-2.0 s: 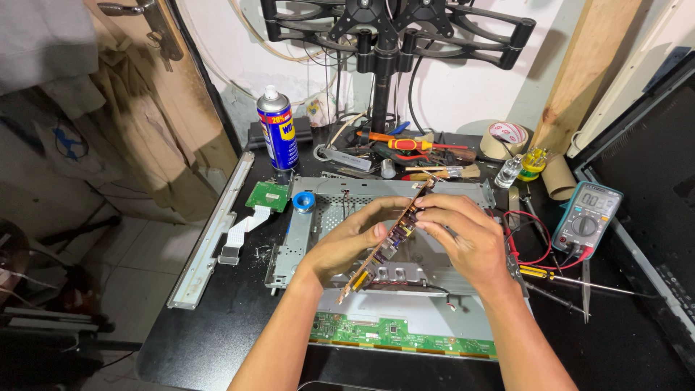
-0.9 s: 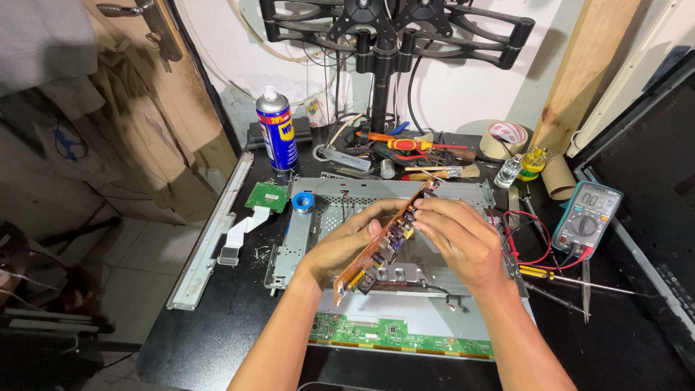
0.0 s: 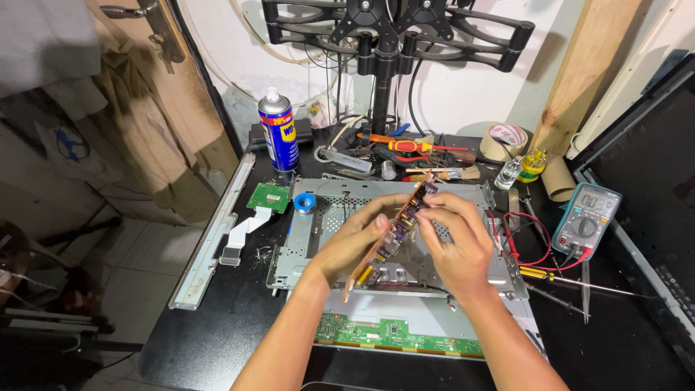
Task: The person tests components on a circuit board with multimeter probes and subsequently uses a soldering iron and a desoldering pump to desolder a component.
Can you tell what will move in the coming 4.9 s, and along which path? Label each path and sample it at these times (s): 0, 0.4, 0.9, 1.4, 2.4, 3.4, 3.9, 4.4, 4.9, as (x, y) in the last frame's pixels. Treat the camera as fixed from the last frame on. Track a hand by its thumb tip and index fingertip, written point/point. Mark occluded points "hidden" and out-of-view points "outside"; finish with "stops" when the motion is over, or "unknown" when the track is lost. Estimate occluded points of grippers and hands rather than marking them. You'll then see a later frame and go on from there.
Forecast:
green and brown power supply circuit board: (390, 236) (388, 223) (392, 217) (395, 213) (391, 221) (398, 215) (367, 237) (351, 237) (352, 216)
white and black soldering iron: hidden hidden hidden hidden hidden hidden (420, 166) (423, 161) (566, 129)
left hand: (389, 219)/(409, 201) (401, 222)/(389, 174) (384, 202)/(361, 162) (360, 195)/(383, 196) (364, 203)/(386, 201) (383, 202)/(393, 190) (354, 226)/(364, 211) (337, 225)/(345, 210) (335, 206)/(347, 195)
right hand: (417, 217)/(423, 210) (419, 221)/(415, 200) (424, 212)/(416, 197) (431, 204)/(418, 194) (424, 208)/(415, 198) (538, 170)/(525, 166) (409, 162)/(409, 162) (413, 148)/(417, 142) (594, 148)/(602, 140)

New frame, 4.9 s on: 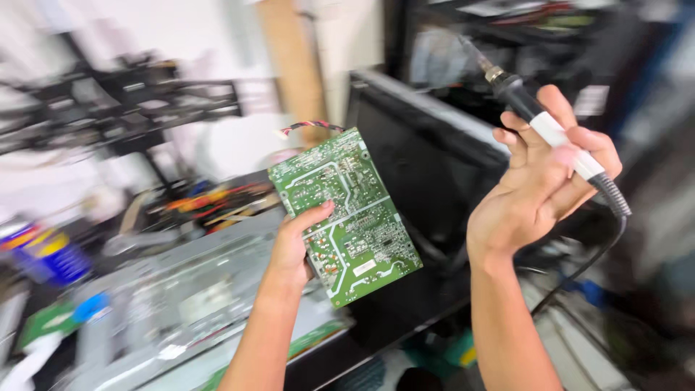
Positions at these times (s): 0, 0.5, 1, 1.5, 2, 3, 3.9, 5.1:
green and brown power supply circuit board: (345, 216) (367, 215) (380, 217) (377, 217) (375, 218) (375, 218) (299, 204) (191, 224)
white and black soldering iron: (545, 126) (504, 178) (511, 203) (495, 208) (491, 209) (487, 212) (458, 204) (309, 213)
left hand: (328, 206)/(340, 195) (352, 202)/(364, 194) (370, 206)/(380, 196) (368, 206)/(376, 195) (365, 205)/(375, 196) (367, 206)/(375, 196) (281, 195)/(293, 183) (162, 230)/(178, 215)
right hand: (571, 143)/(578, 135) (494, 181)/(510, 170) (511, 203)/(525, 202) (492, 206)/(507, 206) (486, 208)/(504, 206) (482, 212)/(500, 211) (457, 204)/(471, 202) (310, 211)/(313, 202)

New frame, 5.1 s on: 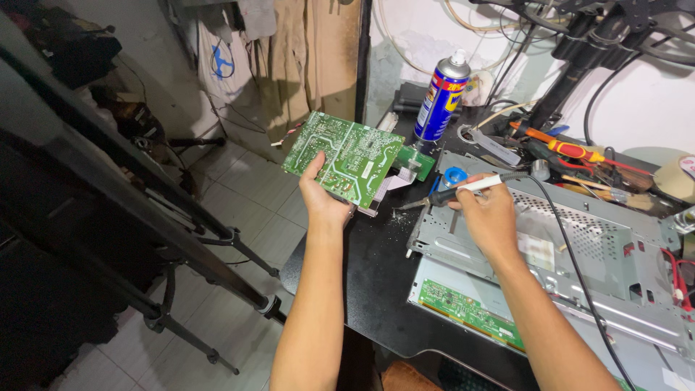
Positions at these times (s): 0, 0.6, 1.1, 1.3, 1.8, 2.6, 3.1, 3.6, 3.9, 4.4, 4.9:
green and brown power supply circuit board: (343, 157) (343, 157) (344, 158) (344, 159) (345, 159) (344, 159) (342, 159) (342, 159) (345, 158) (434, 168) (528, 203)
white and black soldering iron: (459, 190) (461, 191) (460, 192) (461, 193) (461, 193) (462, 192) (460, 192) (460, 192) (484, 182) (619, 191) outside
left hand: (320, 153)/(334, 145) (320, 153)/(335, 144) (322, 153)/(336, 144) (322, 153)/(336, 145) (323, 153)/(337, 145) (322, 154)/(334, 144) (321, 154)/(333, 145) (320, 154)/(333, 144) (323, 152)/(336, 143) (418, 152)/(431, 144) (526, 187)/(536, 182)
right hand: (462, 188)/(468, 180) (463, 187)/(468, 181) (463, 190)/(468, 183) (462, 191)/(469, 183) (464, 190)/(469, 183) (464, 189)/(469, 182) (463, 191)/(469, 183) (464, 191)/(468, 183) (486, 182)/(492, 177) (627, 189)/(629, 189) outside

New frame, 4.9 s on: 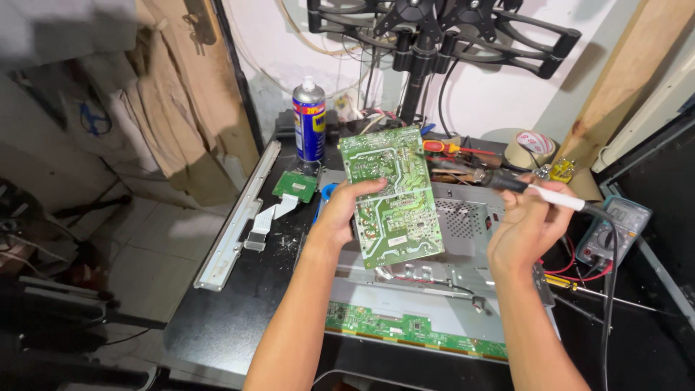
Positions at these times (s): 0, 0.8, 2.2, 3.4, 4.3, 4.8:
white and black soldering iron: (532, 190) (513, 198) (503, 199) (504, 199) (509, 197) (542, 198)
right hand: (534, 189)/(546, 186) (510, 194)/(529, 197) (502, 195)/(520, 192) (501, 194)/(523, 194) (510, 194)/(532, 192) (547, 194)/(557, 195)

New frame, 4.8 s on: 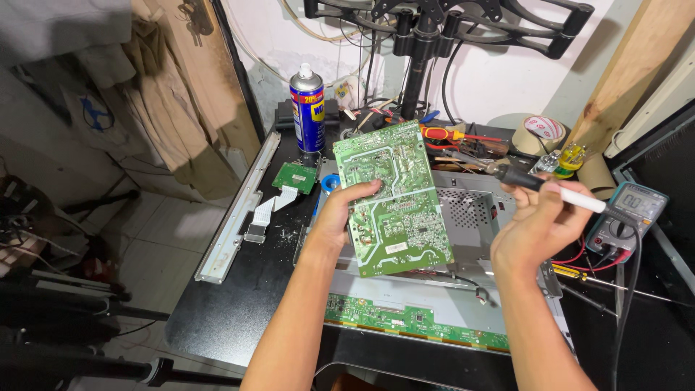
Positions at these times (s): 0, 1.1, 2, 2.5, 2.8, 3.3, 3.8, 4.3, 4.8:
green and brown power supply circuit board: (392, 198) (405, 223) stops
white and black soldering iron: (548, 188) (550, 185) (529, 184) (519, 186) (528, 194) (502, 196) stops
small blue solder wire spool: (330, 184) (330, 184) (330, 184) (329, 183) (349, 179) (381, 192) stops
left hand: (377, 183)/(389, 175) (397, 199)/(397, 193) (321, 182)/(318, 166) (338, 194)/(335, 174) (356, 186)/(361, 168) (387, 211)/(397, 198) stops
right hand: (554, 184)/(564, 185) (554, 181)/(564, 182) (529, 180)/(542, 181) (521, 182)/(534, 182) (531, 187)/(541, 186) (502, 190)/(512, 186) stops

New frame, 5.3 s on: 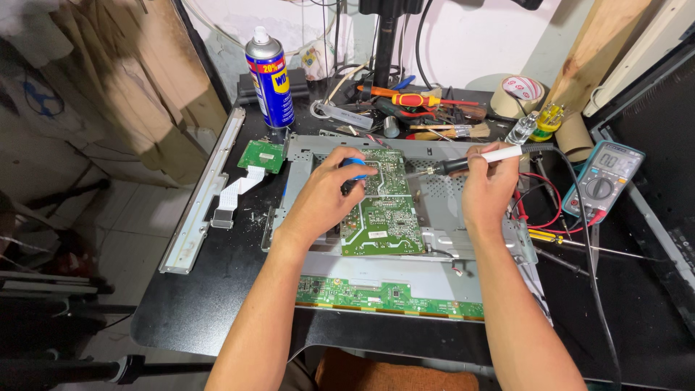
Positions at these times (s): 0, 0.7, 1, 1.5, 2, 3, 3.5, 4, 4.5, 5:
green and brown power supply circuit board: (381, 201) (381, 201) (381, 201) (381, 201) (378, 196) (306, 167) (321, 168) (327, 173) (376, 155) (383, 154)
white and black soldering iron: (476, 160) (481, 159) (494, 150) (460, 160) (437, 158) (488, 134) (482, 137) (475, 137) (479, 139) (461, 146)
small blue solder wire spool: (354, 168) (333, 152) (301, 158) (298, 164) (294, 169) stops
left hand: (365, 186)/(373, 172) (344, 165)/(348, 146) (310, 163)/(307, 144) (326, 160)/(311, 143) (351, 175)/(336, 162) (287, 122)/(368, 134) (316, 129)/(374, 146) (329, 140)/(383, 151) (336, 154)/(339, 149) (342, 152)/(338, 137)
right hand: (474, 154)/(485, 150) (480, 153)/(491, 149) (497, 146)/(505, 143) (449, 152)/(446, 144) (428, 171)/(425, 163) (448, 153)/(474, 146) (441, 155)/(466, 146) (430, 160)/(457, 146) (453, 163)/(463, 151) (429, 165)/(454, 144)

